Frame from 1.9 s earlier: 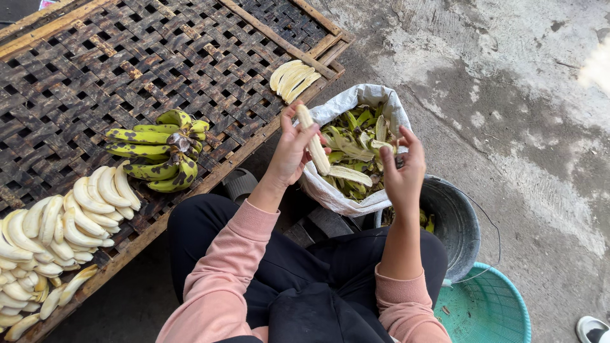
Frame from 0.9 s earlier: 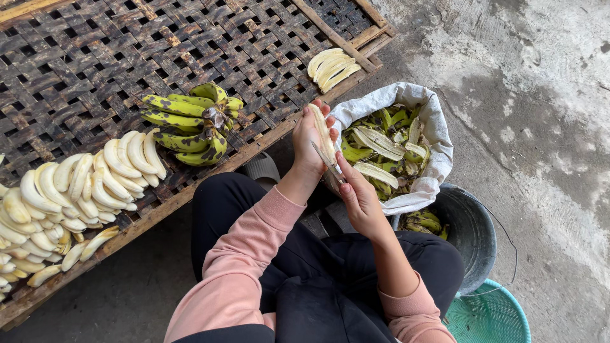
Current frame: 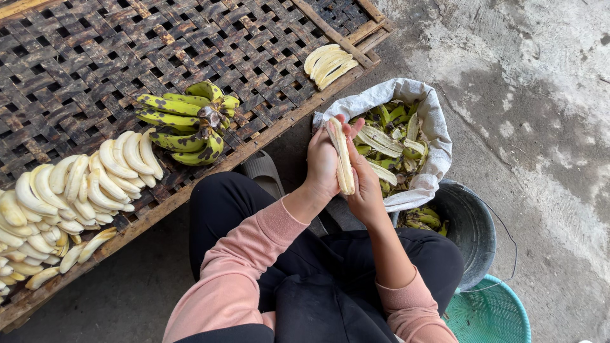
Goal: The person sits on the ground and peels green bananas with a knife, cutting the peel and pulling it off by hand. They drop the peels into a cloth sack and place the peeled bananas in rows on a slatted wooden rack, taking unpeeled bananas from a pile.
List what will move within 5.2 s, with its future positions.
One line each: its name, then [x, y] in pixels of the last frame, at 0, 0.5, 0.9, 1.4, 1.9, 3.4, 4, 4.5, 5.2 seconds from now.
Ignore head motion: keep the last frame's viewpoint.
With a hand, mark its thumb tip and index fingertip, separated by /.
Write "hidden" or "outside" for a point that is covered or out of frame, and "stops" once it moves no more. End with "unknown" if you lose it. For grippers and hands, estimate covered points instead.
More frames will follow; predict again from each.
kitchen knife: [323, 130] [337, 117] [412, 108] [458, 123] [448, 122] [443, 133] [443, 131] [438, 126] [434, 130]
peeled banana: [340, 156] [351, 161] [346, 90] [321, 43] [308, 30] [309, 46] [317, 42] [309, 45] [309, 45]
left hand: [334, 124]/[343, 119] [339, 128]/[359, 120] [357, 95]/[352, 112] [320, 48]/[318, 35] [304, 5]/[298, 3] [296, 43]/[296, 44] [311, 42]/[309, 38] [295, 37]/[293, 10] [186, 137]/[171, 141]
right hand: [342, 170]/[347, 138] [354, 157]/[358, 128] [413, 134]/[439, 111] [453, 145]/[481, 129] [443, 143]/[474, 127] [434, 144]/[462, 127] [434, 143]/[461, 127] [437, 147]/[457, 130] [431, 147]/[452, 128]

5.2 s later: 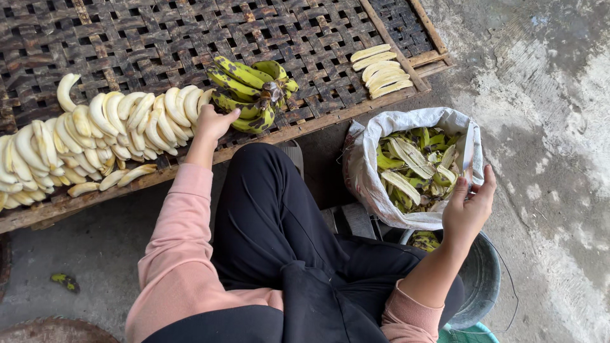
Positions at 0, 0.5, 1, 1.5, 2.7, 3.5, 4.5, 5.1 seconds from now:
kitchen knife: [470, 164] [471, 164] [478, 162] [483, 162] [429, 160] [443, 166] [437, 173] [379, 179]
green banana: hidden hidden hidden [234, 81] [396, 124] [413, 154] [399, 142] [399, 159]
bunch of green bananas: [250, 93] [252, 94] [250, 93] [266, 88] [256, 89] stops
left hand: [237, 109]/[222, 110] [242, 104]/[211, 102] [246, 109]/[249, 110] [260, 87]/[243, 80] [405, 148]/[420, 141] [405, 162]/[422, 147] [388, 130]/[403, 143] [393, 144]/[405, 156]
right hand: [463, 179]/[489, 167] [465, 180]/[492, 170] [471, 181]/[500, 171] [477, 183]/[504, 173] [427, 181]/[452, 156] [456, 172]/[431, 165] [422, 182]/[439, 156] [393, 198]/[399, 168]

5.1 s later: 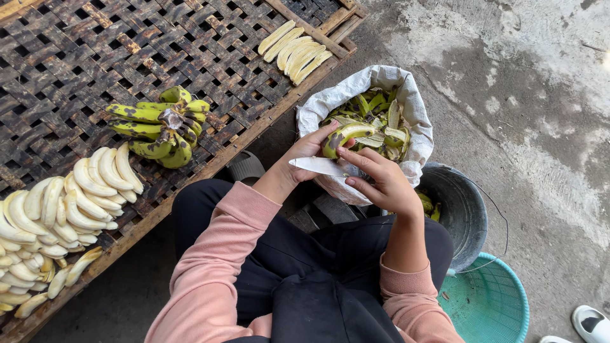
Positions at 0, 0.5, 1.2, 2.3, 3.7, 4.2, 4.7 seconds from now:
kitchen knife: [326, 169] [329, 157] [377, 128] [398, 126] [389, 121] [397, 123] [411, 128]
green banana: [344, 134] [344, 127] [331, 116] [333, 121] [355, 136] [349, 153] [325, 129]
left hand: [332, 122]/[348, 129] [330, 119]/[348, 117] [315, 108]/[338, 115] [319, 121]/[333, 109] [347, 147]/[352, 138] [339, 136]/[363, 145] [310, 114]/[319, 114]
right hand: [347, 181]/[341, 150] [350, 173]/[341, 149] [379, 142]/[386, 113] [401, 132]/[396, 114] [365, 138]/[367, 132] [372, 138]/[372, 133] [380, 135]/[382, 132]

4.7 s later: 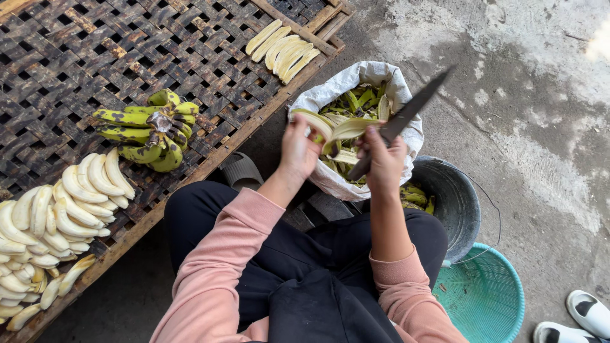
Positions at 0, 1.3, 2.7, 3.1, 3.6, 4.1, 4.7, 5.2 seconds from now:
kitchen knife: [400, 121] [445, 122] [374, 139] [368, 122] [334, 140] [303, 152] [300, 140] [305, 126]
green banana: [315, 126] [326, 130] [300, 106] [295, 113] [297, 119] [294, 117] [307, 133] [320, 147]
left hand: [300, 112]/[310, 111] [321, 138]/[334, 114] [282, 77]/[296, 69] [278, 88]/[289, 77] [272, 93]/[286, 83] [269, 91]/[285, 84] [284, 103]/[301, 101] [308, 122]/[317, 115]
right hand: [370, 129]/[371, 126] [415, 123]/[415, 121] [361, 148]/[378, 116] [366, 150]/[390, 106] [349, 153]/[346, 127] [321, 169]/[316, 140] [322, 161]/[318, 133] [330, 154]/[324, 125]

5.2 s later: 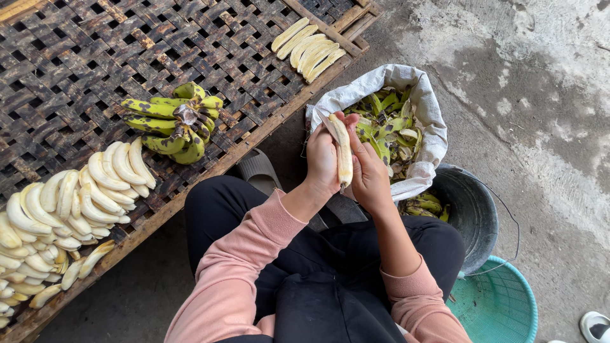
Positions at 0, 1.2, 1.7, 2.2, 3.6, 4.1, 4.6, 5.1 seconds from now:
kitchen knife: [330, 128] [383, 136] [417, 139] [423, 131] [418, 130] [417, 132] [422, 131] [426, 114]
green banana: [342, 150] [327, 127] [277, 12] [286, 13] [281, 28] [285, 24] [280, 24] [280, 24]
left hand: [332, 123]/[341, 117] [322, 108]/[322, 106] [277, 18]/outside [284, 9]/outside [275, 14]/outside [286, 16]/[281, 8] [279, 51]/[292, 38] [172, 136]/[180, 145]
right hand: [353, 157]/[349, 128] [360, 145]/[366, 142] [407, 145]/[419, 121] [416, 144]/[426, 120] [408, 145]/[418, 122] [407, 145]/[417, 123] [412, 138]/[423, 116] [417, 139]/[429, 123]

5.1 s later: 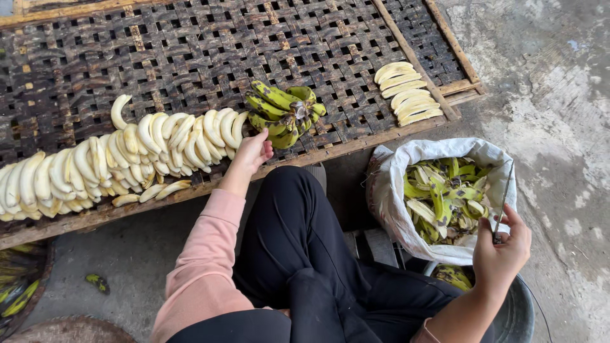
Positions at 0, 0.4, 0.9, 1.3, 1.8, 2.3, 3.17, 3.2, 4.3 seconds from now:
kitchen knife: [503, 200] [516, 207] [502, 229] [468, 193] [469, 191] [478, 200] [475, 221] [478, 220] [425, 205]
green banana: hidden hidden [326, 75] [437, 162] [441, 177] [446, 184] [391, 123] [392, 124] [423, 167]
bunch of green bananas: [284, 113] [285, 111] [284, 112] [296, 116] stops
left hand: [268, 126]/[269, 136] [283, 108]/[274, 109] [328, 84]/[316, 62] [437, 176]/[455, 158] [439, 186]/[461, 178] [440, 184]/[461, 181] [393, 123]/[389, 107] [396, 124]/[392, 109] [425, 171]/[422, 154]
right hand: [485, 218]/[503, 209] [495, 224]/[517, 214] [488, 224]/[513, 210] [456, 215]/[489, 192] [457, 212]/[476, 199] [478, 211]/[467, 200] [492, 217]/[469, 202] [495, 218]/[474, 202] [427, 226]/[440, 197]

